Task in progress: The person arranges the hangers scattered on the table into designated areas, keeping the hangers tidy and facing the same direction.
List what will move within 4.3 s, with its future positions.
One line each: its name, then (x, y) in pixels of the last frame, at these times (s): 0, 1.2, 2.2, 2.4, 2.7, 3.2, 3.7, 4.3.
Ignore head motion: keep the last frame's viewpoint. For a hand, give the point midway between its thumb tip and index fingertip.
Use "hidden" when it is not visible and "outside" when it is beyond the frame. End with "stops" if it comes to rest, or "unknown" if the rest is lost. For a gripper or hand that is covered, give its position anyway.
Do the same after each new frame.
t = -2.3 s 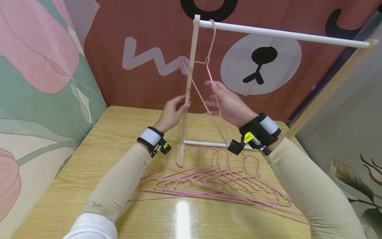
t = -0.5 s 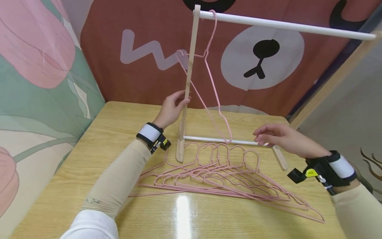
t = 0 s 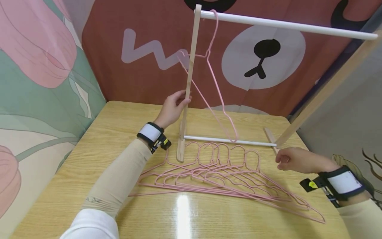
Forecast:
pink wire hanger: (258, 184) (258, 184) (258, 183) (259, 182) (259, 181) (260, 174) (260, 174) hidden
right hand: (279, 166) (288, 192) (289, 191) unknown

